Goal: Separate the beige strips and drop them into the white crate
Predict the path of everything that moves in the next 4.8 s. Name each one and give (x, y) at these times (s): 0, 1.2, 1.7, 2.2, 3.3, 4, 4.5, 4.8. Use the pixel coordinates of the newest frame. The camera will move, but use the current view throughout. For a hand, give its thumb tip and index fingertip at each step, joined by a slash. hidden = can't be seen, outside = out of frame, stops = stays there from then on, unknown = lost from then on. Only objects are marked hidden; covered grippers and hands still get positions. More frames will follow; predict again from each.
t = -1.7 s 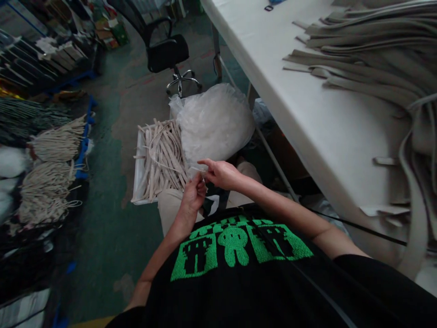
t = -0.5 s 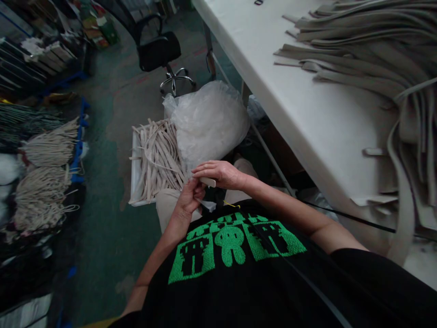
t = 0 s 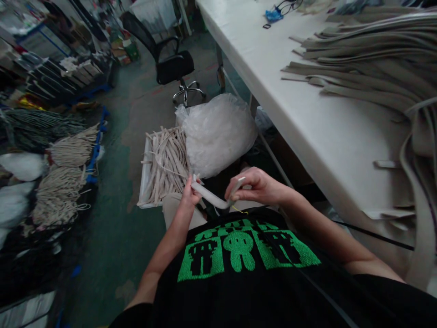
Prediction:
beige strip: (218, 202) (227, 222) (204, 193) (205, 197) (204, 188) (131, 152) (160, 168) hidden
translucent plastic sleeve: hidden (222, 198) hidden hidden (203, 186) (191, 189) (196, 185) (213, 169)
left hand: (189, 172)/(192, 178) (222, 197)/(220, 205) (206, 179)/(199, 179) (214, 198)/(210, 204) (208, 196)/(208, 198) (188, 185)/(189, 187) (191, 184)/(190, 178) (152, 302)/(157, 261)
right hand: (230, 200)/(227, 202) (223, 138)/(217, 140) (194, 173)/(195, 174) (199, 171)/(199, 173) (198, 169)/(202, 173) (181, 176)/(176, 170) (204, 174)/(211, 177) (212, 155)/(207, 152)

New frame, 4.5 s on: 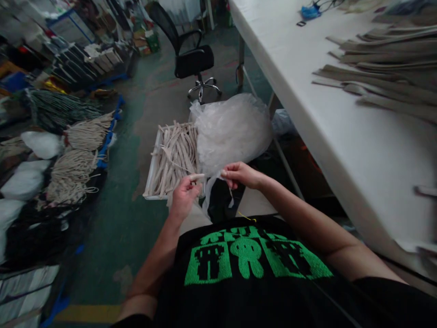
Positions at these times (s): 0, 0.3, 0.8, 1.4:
translucent plastic sleeve: (209, 188) (227, 173) (225, 177) (215, 197)
left hand: (204, 186)/(203, 178) (164, 314)/(171, 268) (231, 190)/(227, 189) (226, 212)/(224, 219)
right hand: (219, 177)/(224, 181) (229, 158)/(223, 155) (225, 162)/(220, 157) (212, 190)/(207, 187)

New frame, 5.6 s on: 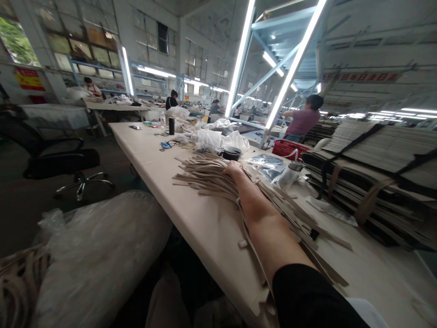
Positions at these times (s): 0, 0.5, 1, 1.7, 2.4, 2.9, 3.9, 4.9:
bunch of beige strips: hidden (233, 158) (148, 152) outside outside outside (121, 320) outside

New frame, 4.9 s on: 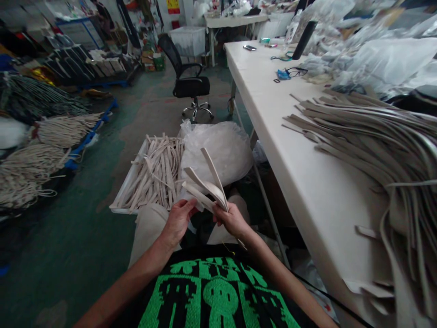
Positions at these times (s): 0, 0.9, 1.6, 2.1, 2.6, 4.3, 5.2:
translucent plastic sleeve: (191, 200) (179, 197) (180, 194) (180, 194) hidden (176, 203) hidden
bunch of beige strips: (220, 199) (220, 208) (215, 218) (215, 222) (211, 222) (213, 217) (206, 203)
beige strip: (198, 195) (194, 199) (193, 200) (194, 201) (193, 205) (192, 205) hidden
left hand: (197, 200)/(194, 203) (179, 188)/(178, 195) stops
right hand: (210, 205)/(212, 212) (219, 220)/(227, 227) (224, 224)/(220, 224) (223, 225)/(219, 224) (221, 225)/(217, 223) (210, 227)/(212, 226) (209, 212)/(215, 215)

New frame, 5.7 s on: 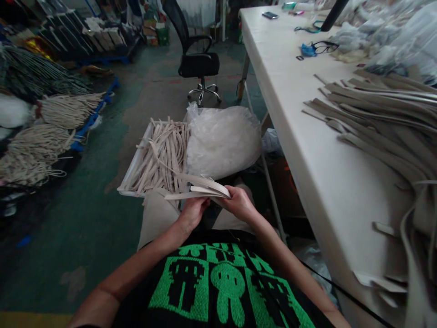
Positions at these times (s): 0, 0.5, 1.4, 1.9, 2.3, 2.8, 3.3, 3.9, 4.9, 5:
translucent plastic sleeve: hidden hidden (204, 186) (201, 186) (204, 184) (212, 195) (203, 227) (208, 233) (202, 229) (200, 230)
bunch of beige strips: (214, 189) (219, 194) (237, 180) (236, 185) (214, 196) (269, 177) (248, 176) (250, 170) (245, 164) (247, 162)
beige strip: hidden hidden (221, 201) (218, 200) (216, 207) (223, 200) (213, 236) (211, 236) (202, 232) (200, 233)
right hand: (217, 199)/(221, 202) (220, 200)/(224, 203) (227, 188)/(228, 192) (228, 200)/(227, 194) (216, 202)/(212, 199) (253, 191)/(251, 196) (234, 181)/(230, 187) (233, 171)/(231, 176) (230, 172)/(233, 175) (232, 170)/(237, 174)

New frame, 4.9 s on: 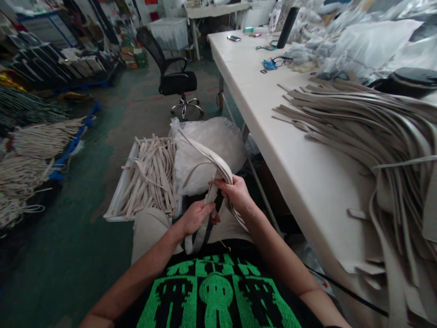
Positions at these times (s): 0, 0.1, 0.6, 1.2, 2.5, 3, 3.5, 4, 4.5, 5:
translucent plastic sleeve: (191, 246) (190, 247) (189, 246) (188, 243) (175, 244) (92, 150) hidden hidden hidden hidden
bunch of beige strips: (225, 173) (227, 171) (225, 169) (227, 165) (230, 166) (242, 187) (244, 192) (235, 187) (230, 188) (227, 189)
beige strip: (193, 249) (192, 250) (191, 248) (196, 237) (180, 245) (101, 160) (152, 159) stops
left hand: (217, 204)/(216, 219) (216, 208)/(214, 224) (205, 217)/(207, 213) (201, 216)/(203, 225) (160, 235)/(166, 237) (109, 164)/(107, 157) unknown
right hand: (212, 183)/(216, 185) (214, 181)/(220, 184) (214, 178)/(221, 182) (215, 176)/(224, 179) (220, 175)/(221, 177) (233, 193)/(233, 194) (231, 196)/(232, 197) (225, 186)/(221, 195) (223, 188)/(220, 196) (219, 190)/(217, 196)

